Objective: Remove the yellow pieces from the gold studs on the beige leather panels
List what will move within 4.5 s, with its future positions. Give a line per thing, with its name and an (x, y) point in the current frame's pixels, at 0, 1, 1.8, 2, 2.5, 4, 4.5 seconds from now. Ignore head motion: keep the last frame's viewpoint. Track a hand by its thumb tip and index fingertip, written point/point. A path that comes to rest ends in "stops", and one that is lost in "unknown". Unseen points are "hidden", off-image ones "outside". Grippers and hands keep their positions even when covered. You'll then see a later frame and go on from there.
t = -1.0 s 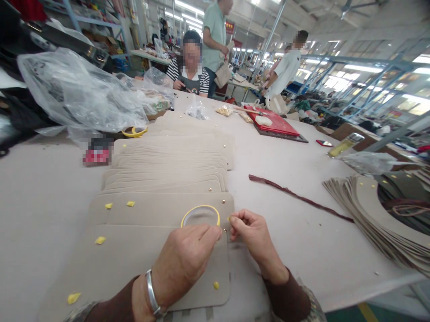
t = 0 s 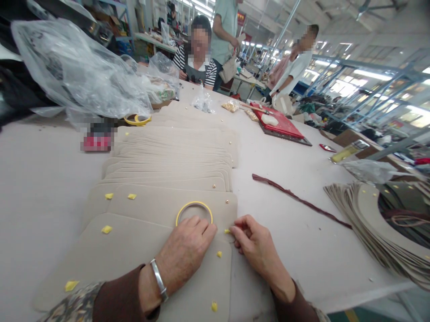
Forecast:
yellow tape roll: (194, 219) (201, 219) (205, 211) (198, 205) (198, 206) (191, 214) (186, 201)
small yellow tape piece: (227, 231) hidden (225, 240) (225, 240) (225, 240) hidden hidden
small yellow tape piece: hidden hidden (236, 211) (230, 208) (226, 206) hidden (215, 239)
left hand: (207, 235)/(209, 241) (215, 234)/(220, 218) (219, 225)/(219, 230) (210, 222)/(213, 224) (209, 223)/(210, 225) (208, 229)/(209, 232) (199, 216)/(199, 221)
right hand: (233, 229)/(233, 230) (228, 233)/(221, 226) (232, 209)/(231, 214) (231, 209)/(229, 214) (231, 210)/(231, 209) (222, 229)/(214, 233) (223, 213)/(221, 216)

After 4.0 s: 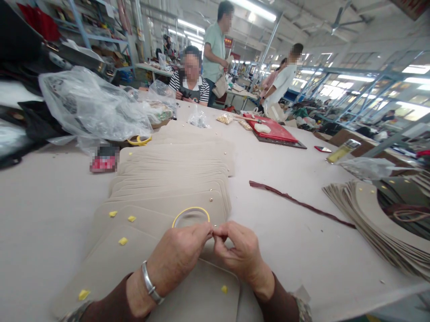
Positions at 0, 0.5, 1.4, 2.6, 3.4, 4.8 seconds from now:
yellow tape roll: (191, 224) (186, 212) (184, 216) (189, 217) (187, 215) (182, 211)
left hand: (208, 236)/(209, 240) (199, 226)/(200, 231) (199, 229)/(198, 234) (202, 230)/(207, 223) (198, 232)/(201, 233) (194, 224)/(203, 214)
right hand: (221, 235)/(213, 240) (223, 221)/(221, 224) (220, 230)/(219, 235) (213, 227)/(206, 232) (215, 216)/(213, 220) (212, 225)/(209, 226)

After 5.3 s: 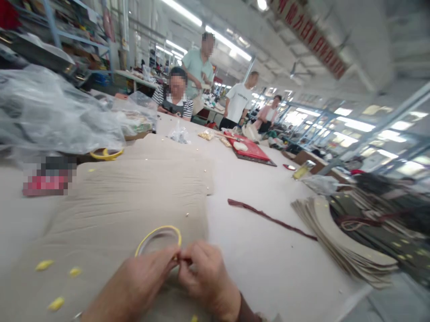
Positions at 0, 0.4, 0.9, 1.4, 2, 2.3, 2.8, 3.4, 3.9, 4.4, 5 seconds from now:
yellow tape roll: (159, 248) (160, 242) (161, 236) (161, 238) (157, 237) (154, 243) (160, 243) (165, 239) (164, 243) (161, 244) (159, 239)
right hand: (190, 256)/(182, 262) (187, 248)/(186, 252) (197, 244)/(194, 248) (198, 240)/(199, 235) (194, 245)/(193, 253) (193, 249)/(188, 252) (190, 254)/(180, 261) (196, 233)/(197, 236) (193, 236)/(191, 243) (198, 237)/(196, 240) (190, 252)/(190, 264)

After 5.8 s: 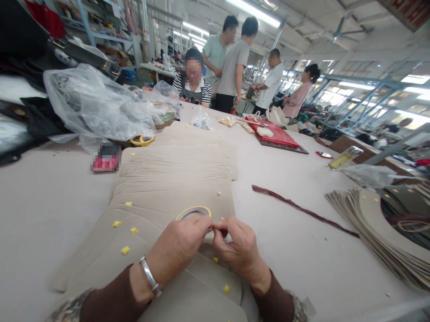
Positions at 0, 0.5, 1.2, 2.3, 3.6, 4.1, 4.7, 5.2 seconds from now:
yellow tape roll: (193, 221) (196, 209) (197, 212) (194, 211) (198, 211) stops
left hand: (208, 228)/(208, 235) (210, 225)/(210, 229) (208, 226)/(208, 230) (207, 223)/(214, 206) (210, 233)/(209, 234) (209, 232)/(208, 233) (209, 229)/(208, 233) (209, 226)/(217, 208)
right hand: (220, 230)/(214, 234) (228, 216)/(228, 220) (225, 221)/(223, 216) (225, 222)/(219, 217) (223, 216)/(223, 219) (225, 217)/(225, 213) (222, 217)/(220, 223) (223, 224)/(217, 219)

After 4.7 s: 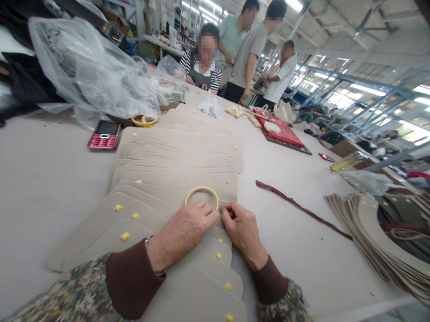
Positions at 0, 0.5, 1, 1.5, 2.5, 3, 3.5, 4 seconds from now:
left hand: (212, 221)/(211, 225) (214, 219)/(224, 201) (217, 217)/(216, 223) (214, 217)/(213, 219) (213, 219)/(213, 220) (213, 216)/(223, 209) (216, 220)/(223, 210) (220, 218)/(219, 225)
right hand: (225, 210)/(223, 215) (228, 218)/(223, 212) (228, 219)/(222, 223) (232, 209)/(229, 213) (230, 213)/(227, 214) (229, 220)/(230, 231) (227, 218)/(220, 222) (234, 206)/(233, 211)

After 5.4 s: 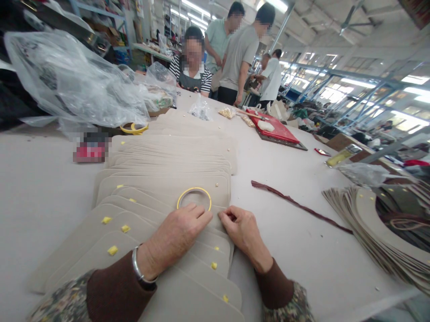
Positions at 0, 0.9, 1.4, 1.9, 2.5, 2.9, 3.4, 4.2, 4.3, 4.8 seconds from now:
left hand: (203, 222)/(205, 226) (203, 218)/(205, 223) (203, 219)/(202, 222) (204, 220)/(203, 222) (205, 221)/(204, 225) (200, 216)/(208, 212) (206, 219)/(211, 205) (201, 218)/(202, 221) (201, 221)/(201, 223) (202, 222)/(201, 224)
right hand: (223, 215)/(222, 223) (217, 219)/(211, 222) (223, 210)/(221, 214) (221, 211)/(219, 208) (220, 211)/(216, 213) (220, 225)/(223, 237) (215, 216)/(208, 218) (225, 204)/(225, 207) (224, 206)/(223, 210) (220, 211)/(216, 212)

